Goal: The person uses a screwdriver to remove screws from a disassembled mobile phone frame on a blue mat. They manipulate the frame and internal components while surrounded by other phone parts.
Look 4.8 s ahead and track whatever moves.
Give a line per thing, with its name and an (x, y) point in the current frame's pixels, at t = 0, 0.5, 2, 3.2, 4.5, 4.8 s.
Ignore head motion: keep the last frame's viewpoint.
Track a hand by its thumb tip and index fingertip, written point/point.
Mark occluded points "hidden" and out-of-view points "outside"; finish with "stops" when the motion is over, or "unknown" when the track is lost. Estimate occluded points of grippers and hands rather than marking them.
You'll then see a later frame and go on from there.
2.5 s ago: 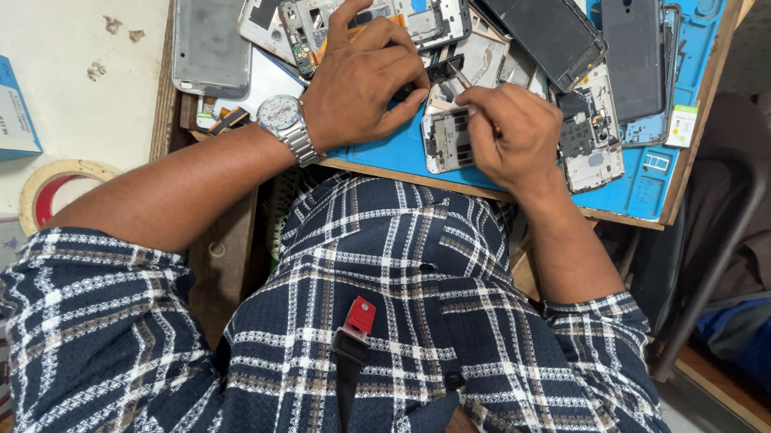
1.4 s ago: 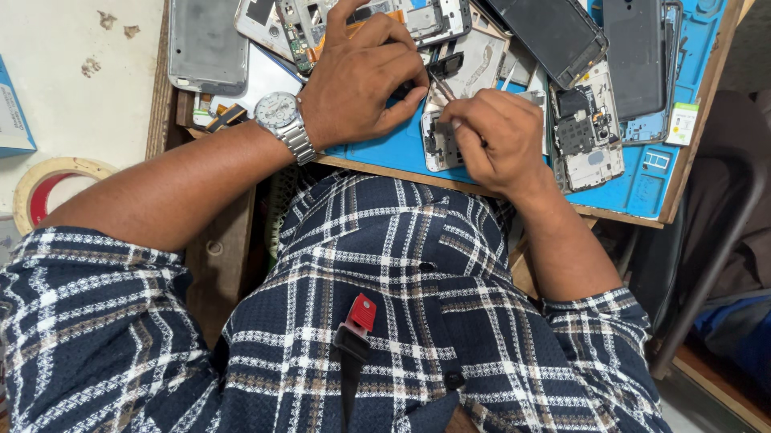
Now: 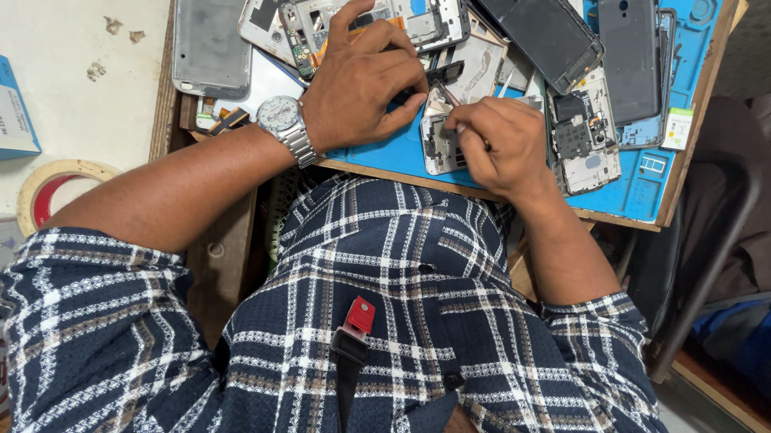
rose-gold precision screwdriver: (452, 99) (469, 94) (461, 86) (462, 86) (448, 94) (461, 85)
right hand: (469, 121)/(457, 121) (487, 113)/(472, 113) (478, 109)/(466, 112) (478, 115)/(466, 113) (466, 119)/(455, 116) (480, 112)/(468, 111)

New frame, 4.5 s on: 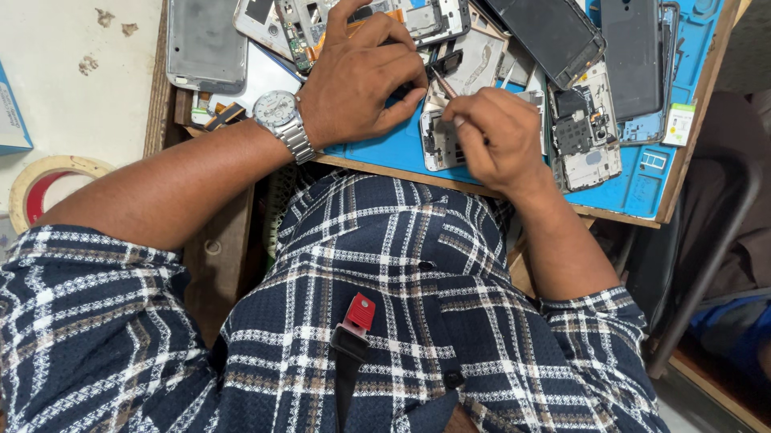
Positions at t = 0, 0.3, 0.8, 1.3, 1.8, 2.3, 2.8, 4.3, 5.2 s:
rose-gold precision screwdriver: (447, 89) (460, 81) (461, 83) (466, 88) (518, 68) (474, 84) (475, 82) (455, 92) (444, 119)
silver phone frame with black strips: (448, 140) (448, 140) (448, 140) (448, 140) (448, 140) (471, 133) (469, 135) (450, 119) (446, 123)
small black plastic speaker cover: (446, 64) (445, 66) (447, 67) (446, 66) (447, 68) (444, 69) (440, 60) (438, 97) (434, 120)
left hand: (411, 93)/(406, 87) (414, 94)/(404, 93) (414, 93)/(407, 85) (413, 93)/(406, 85) (414, 94)/(406, 86) (414, 94)/(407, 84) (412, 90)/(406, 84) (406, 109)/(396, 106) (412, 107)/(404, 102)
right hand: (465, 115)/(454, 112) (479, 108)/(467, 107) (478, 111)/(464, 110) (481, 112)/(468, 112) (522, 82)/(508, 79) (455, 152)/(463, 93) (463, 176)/(459, 98) (434, 126)/(450, 119) (439, 149)/(453, 146)

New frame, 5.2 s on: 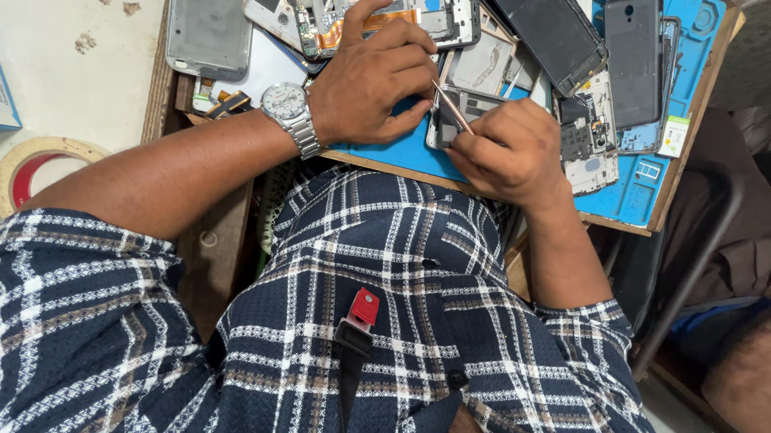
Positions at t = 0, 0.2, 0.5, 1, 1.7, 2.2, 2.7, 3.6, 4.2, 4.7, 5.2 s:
rose-gold precision screwdriver: (457, 114) (455, 109) (477, 81) (465, 73) (459, 74) (462, 81) (463, 81) (458, 82) (463, 82) (454, 79) (505, 76)
silver phone frame with black strips: (470, 118) (464, 117) (472, 126) (472, 139) (470, 136) (473, 135) (477, 133) (467, 136) (467, 140) (464, 140) (469, 154)
small black plastic speaker cover: (446, 115) (444, 114) (444, 113) (434, 133) (433, 127) (437, 127) (434, 131) (432, 128) (437, 131) (433, 129) (468, 122)
left hand: (423, 101)/(415, 95) (422, 102)/(414, 97) (422, 103)/(417, 97) (421, 102)/(411, 103) (419, 105)/(412, 105) (422, 119)/(411, 116) (421, 130)/(415, 124) (417, 120)/(408, 118) (412, 108)/(408, 106) (412, 108)/(407, 106) (416, 115)/(409, 117)
right hand: (449, 145)/(464, 143) (437, 151)/(458, 138) (442, 145)/(471, 105) (424, 179)/(455, 91) (423, 165)/(450, 94) (424, 159)/(453, 99) (450, 136)/(460, 95) (432, 155)/(449, 94) (437, 150)/(458, 100) (419, 161)/(447, 91) (491, 105)/(496, 101)

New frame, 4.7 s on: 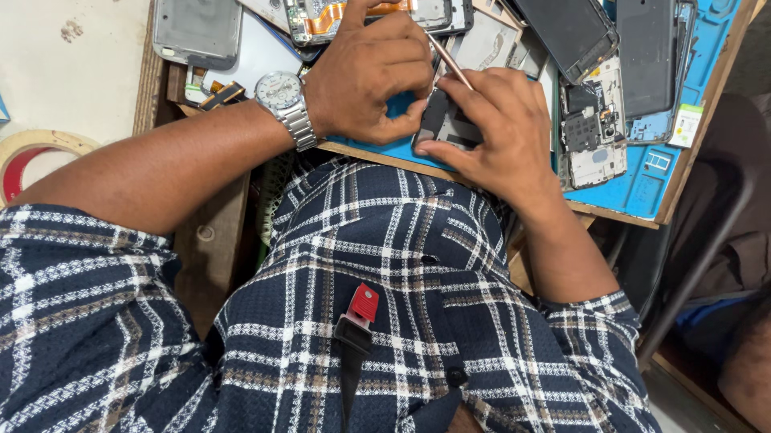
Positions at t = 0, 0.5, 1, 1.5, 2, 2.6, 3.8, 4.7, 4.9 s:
rose-gold precision screwdriver: (454, 67) (507, 64) (488, 71) (460, 92) (472, 74) (459, 78) (447, 82) (531, 107) (536, 102)
silver phone frame with black strips: (465, 131) (470, 146) (470, 146) (470, 146) (470, 146) (454, 146) (453, 135) (489, 132) (493, 129)
small black plastic speaker cover: (432, 119) (468, 113) (461, 95) (445, 126) (445, 122) (428, 129) (420, 129) (431, 128) (432, 125)
left hand: (411, 98)/(405, 95) (415, 105)/(407, 107) (433, 101)/(423, 90) (424, 130)/(419, 120) (432, 105)/(431, 94) (415, 104)/(408, 90) (410, 109)/(401, 96) (452, 91)/(456, 86) (448, 83)/(458, 83)
right hand: (418, 153)/(447, 80) (491, 95)/(497, 91) (490, 107)/(489, 95) (445, 133)/(453, 112) (460, 115)/(463, 98) (445, 119)/(450, 103) (423, 144)/(436, 93) (544, 113)/(536, 94) (543, 107)/(560, 92)

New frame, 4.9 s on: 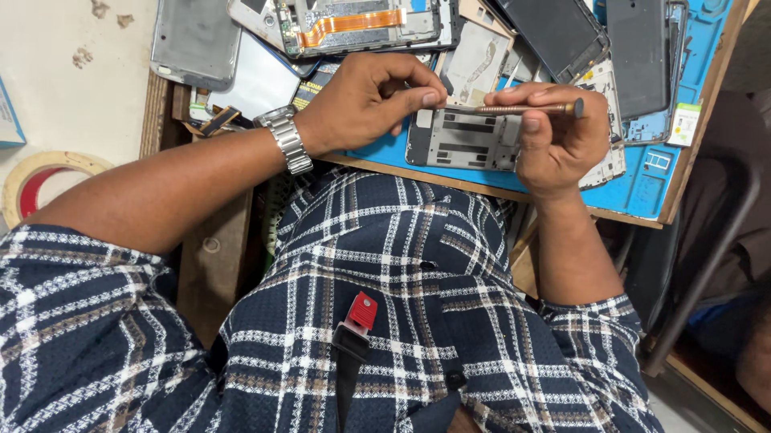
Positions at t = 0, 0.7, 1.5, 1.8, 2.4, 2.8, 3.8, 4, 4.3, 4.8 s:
rose-gold precision screwdriver: (518, 109) (509, 107) (509, 109) (504, 113) (500, 115) (502, 111) (478, 104) (476, 104) (481, 104) (508, 99)
left hand: (432, 96)/(443, 95) (432, 101)/(443, 101) (434, 103)/(444, 103) (436, 108)/(445, 108) (434, 110)/(444, 110) (431, 102)/(432, 95) (403, 154)/(401, 136) (404, 154)/(403, 137) (403, 153)/(401, 137) (433, 128)/(432, 118)
right hand: (525, 114)/(540, 99) (498, 109)/(565, 106) (498, 113)/(565, 109) (493, 116)/(561, 112) (492, 118)/(556, 113) (497, 111)/(561, 107) (470, 109)/(516, 98) (467, 109)/(512, 98) (474, 108)/(524, 96) (499, 105)/(563, 76)

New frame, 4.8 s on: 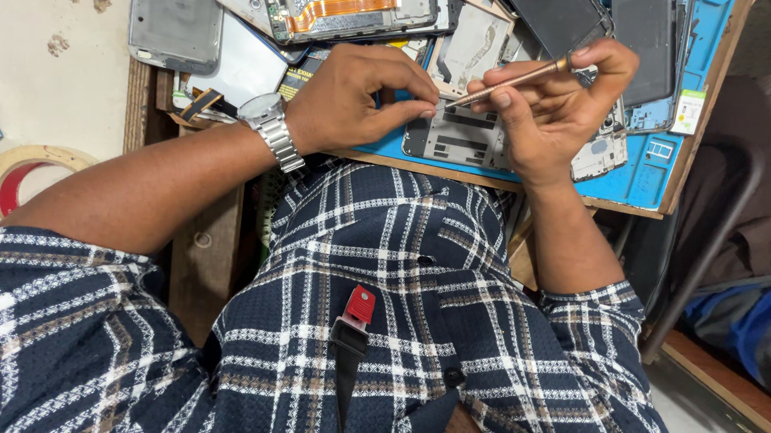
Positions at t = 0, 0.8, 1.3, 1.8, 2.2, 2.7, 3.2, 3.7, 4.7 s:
rose-gold precision screwdriver: (511, 82) (508, 81) (507, 84) (504, 84) (504, 86) (501, 100) (476, 125) (486, 114) (472, 89)
left hand: (431, 114)/(430, 102) (427, 117)/(434, 104) (430, 118)/(433, 106) (429, 116)/(436, 105) (430, 117)/(434, 107) (429, 116)/(431, 107) (425, 116)/(426, 108) (428, 115)/(426, 101) (417, 143)/(412, 126)
right hand: (502, 88)/(570, 58) (498, 87)/(563, 57) (498, 88)/(565, 60) (500, 89)/(567, 61) (500, 90)/(567, 65) (489, 106)/(554, 92) (464, 127)/(516, 125) (475, 116)/(535, 115) (463, 92)/(510, 79)

